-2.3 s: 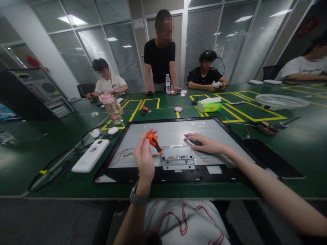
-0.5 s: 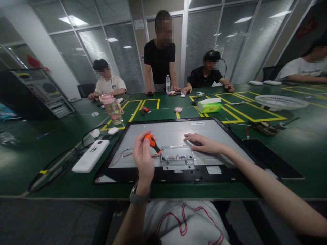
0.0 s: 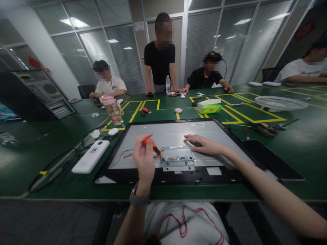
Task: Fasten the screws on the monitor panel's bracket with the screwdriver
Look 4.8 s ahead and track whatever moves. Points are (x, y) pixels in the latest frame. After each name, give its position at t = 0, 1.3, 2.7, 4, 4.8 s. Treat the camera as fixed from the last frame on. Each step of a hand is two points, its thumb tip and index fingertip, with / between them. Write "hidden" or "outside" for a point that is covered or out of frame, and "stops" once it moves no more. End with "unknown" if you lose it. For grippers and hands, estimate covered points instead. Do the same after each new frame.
orange and black screwdriver: (155, 148) (156, 149) (160, 149) (175, 148) (179, 146)
left hand: (148, 139)/(150, 135) (150, 139)/(152, 136) (161, 146)/(152, 136) (177, 148)/(171, 137) (177, 135)/(182, 134)

